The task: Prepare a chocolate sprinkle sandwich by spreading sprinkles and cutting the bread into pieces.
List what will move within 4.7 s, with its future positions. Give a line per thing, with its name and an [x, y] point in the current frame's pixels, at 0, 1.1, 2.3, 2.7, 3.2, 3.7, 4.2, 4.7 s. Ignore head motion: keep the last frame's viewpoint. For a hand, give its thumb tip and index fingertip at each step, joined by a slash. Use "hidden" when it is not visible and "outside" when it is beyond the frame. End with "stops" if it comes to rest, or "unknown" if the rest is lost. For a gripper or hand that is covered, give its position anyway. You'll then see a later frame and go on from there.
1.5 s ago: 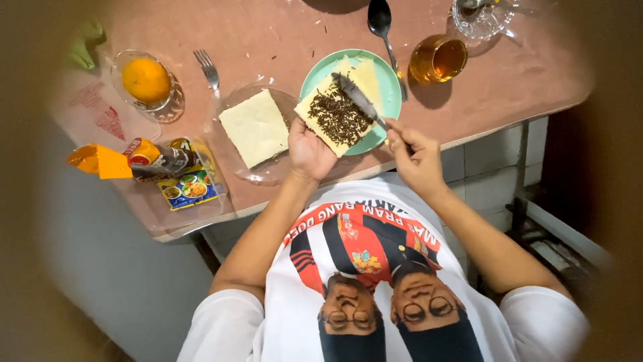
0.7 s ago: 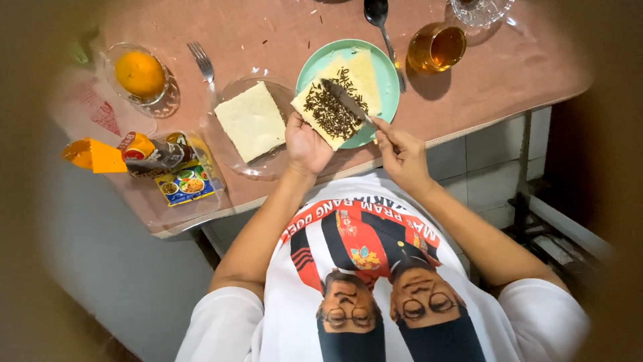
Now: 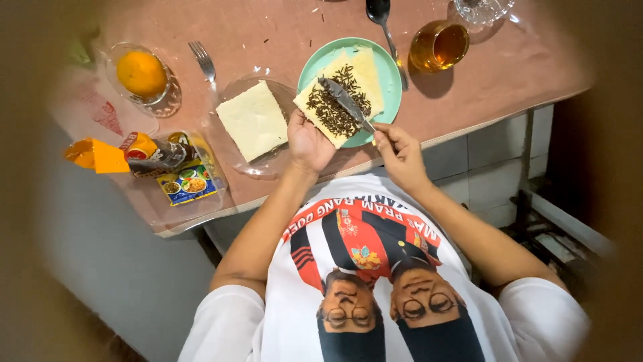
metal table knife: [362, 119] [369, 118] [370, 112] [372, 107] [362, 135] [375, 123] [367, 86] [291, 118]
bread slice with chocolate sprinkles: [337, 105] [329, 99] [323, 95] [326, 96] [330, 81] [329, 87] [317, 117] [266, 154]
left hand: [305, 100]/[329, 84] [299, 97]/[325, 79] [291, 98]/[314, 77] [294, 97]/[317, 78] [297, 89]/[319, 70] [295, 92]/[317, 76] [284, 115]/[306, 100] [226, 154]/[249, 133]
right hand: [377, 137]/[372, 130] [388, 138]/[377, 142] [384, 130]/[376, 126] [383, 124]/[376, 121] [380, 149]/[372, 150] [395, 141]/[390, 147] [379, 110]/[372, 111] [328, 134]/[312, 117]

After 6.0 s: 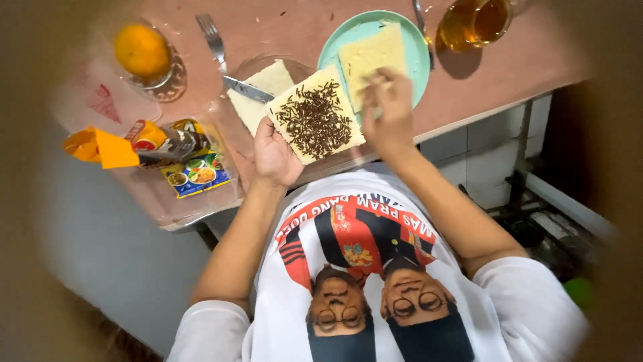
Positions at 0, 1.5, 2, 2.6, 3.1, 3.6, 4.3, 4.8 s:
bread slice with chocolate sprinkles: [314, 116] [320, 93] [323, 91] [343, 92] hidden hidden hidden hidden
buttered bread slice: [372, 62] [372, 78] [405, 77] [392, 85] [365, 83] [362, 92] [356, 74] [352, 75]
left hand: [274, 114]/[302, 98] [281, 90]/[308, 74] [288, 88]/[312, 73] [307, 88]/[331, 79] [319, 86]/[340, 77] [329, 85]/[347, 72] [350, 93]/[316, 62] [349, 96]/[316, 58]
right hand: [368, 97]/[366, 84] [394, 67]/[391, 56] [441, 61]/[431, 47] [407, 74]/[408, 55] [339, 115]/[341, 79] [397, 79]/[398, 57] [384, 63]/[389, 42] [377, 65]/[383, 44]

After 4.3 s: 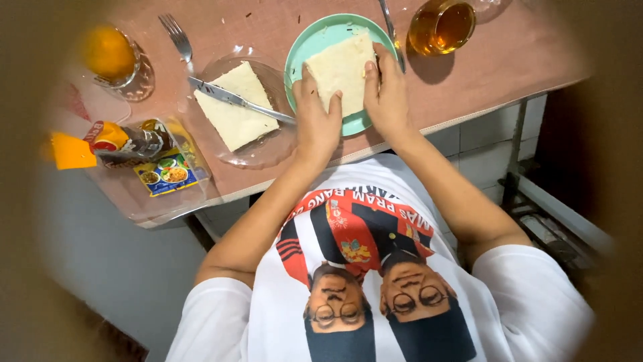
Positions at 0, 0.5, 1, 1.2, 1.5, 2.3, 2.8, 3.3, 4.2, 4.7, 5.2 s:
metal table knife: [244, 103] [244, 103] [244, 103] [244, 103] [244, 103] [238, 101] [318, 76] [364, 86] [353, 82] [350, 79] [346, 74]
left hand: [337, 94]/[302, 63] [336, 97]/[302, 59] [341, 98]/[317, 64] [342, 98]/[318, 64] [314, 107]/[296, 76] [214, 132]/[195, 113] [284, 122]/[275, 97] [354, 107]/[340, 65] [350, 103]/[332, 64] [350, 101]/[332, 61] [346, 100]/[331, 61]
right hand: [369, 64]/[375, 44] [363, 66]/[369, 45] [367, 71]/[371, 44] [372, 74]/[372, 43] [329, 85]/[330, 65] [244, 115]/[244, 107] [324, 106]/[318, 102] [370, 110]/[374, 87] [361, 125]/[357, 85] stops

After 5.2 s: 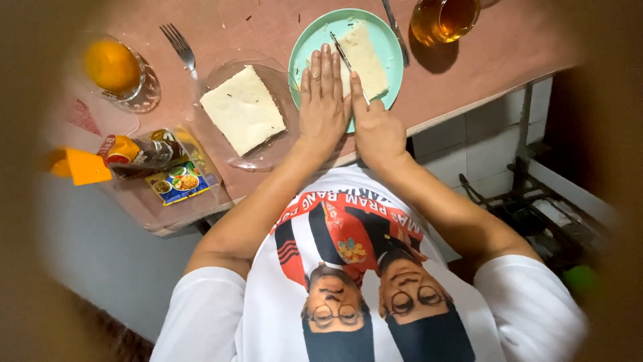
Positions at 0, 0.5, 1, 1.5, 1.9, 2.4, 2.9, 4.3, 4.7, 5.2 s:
metal table knife: [349, 66] [352, 74] [360, 89] [363, 97] [363, 99] [366, 107] [369, 114] [371, 120] [370, 115] [387, 121]
left hand: [349, 93]/[332, 54] [352, 91]/[332, 52] [354, 91]/[330, 53] [349, 90]/[328, 54] [349, 90]/[327, 54] [347, 88]/[326, 52] [347, 87]/[325, 51] [356, 95]/[324, 51] [355, 98]/[327, 49] [361, 96]/[330, 49]
right hand: [361, 118]/[357, 74] [368, 130]/[363, 86] [374, 138]/[371, 97] [380, 146]/[374, 104] [380, 150]/[374, 106] [384, 157]/[378, 113] [385, 162]/[379, 121] [394, 167]/[383, 126] [391, 163]/[380, 124] [407, 150]/[406, 135]

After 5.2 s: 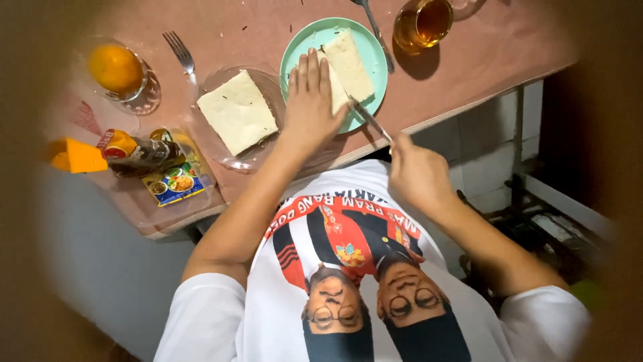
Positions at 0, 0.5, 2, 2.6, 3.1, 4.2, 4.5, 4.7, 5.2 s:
metal table knife: [376, 125] [376, 86] [362, 104] [335, 102] [332, 103] [347, 102] [348, 102] [359, 102] [365, 102]
buttered bread slice: [338, 71] [341, 78] [333, 91] stops
left hand: [351, 102]/[320, 58] [335, 65]/[329, 48] [360, 140]/[351, 107] stops
right hand: [395, 153]/[394, 138] [384, 108]/[389, 114] [396, 124]/[378, 103] [386, 116]/[343, 102] [381, 118]/[339, 103] [389, 126]/[356, 104] [391, 120]/[357, 101] [397, 129]/[369, 105] [403, 132]/[375, 107]

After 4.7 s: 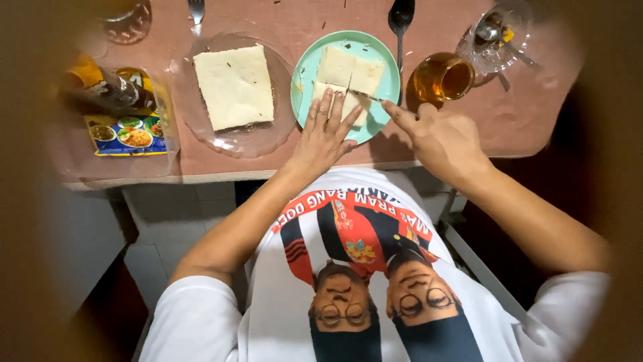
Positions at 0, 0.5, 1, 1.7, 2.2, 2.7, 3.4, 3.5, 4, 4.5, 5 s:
metal table knife: [376, 99] [380, 101] [386, 104] [385, 108] [388, 110] [386, 108] [340, 105] [323, 103] [242, 85] [221, 80] [221, 81]
left hand: [354, 147]/[359, 105] [354, 145]/[357, 104] [354, 145]/[356, 103] [356, 149]/[360, 106] [356, 147]/[355, 104] [354, 147]/[354, 104] [303, 133]/[285, 95] [287, 131]/[272, 92] [207, 110]/[201, 70] [211, 109]/[198, 67] [217, 108]/[203, 64]
right hand: [403, 135]/[385, 104] [406, 140]/[389, 108] [410, 139]/[394, 109] [417, 140]/[394, 114] [420, 146]/[398, 117] [421, 146]/[399, 119] [370, 142]/[347, 105] [353, 139]/[331, 101] [269, 132]/[254, 88] [234, 131]/[230, 85] [235, 134]/[230, 88]

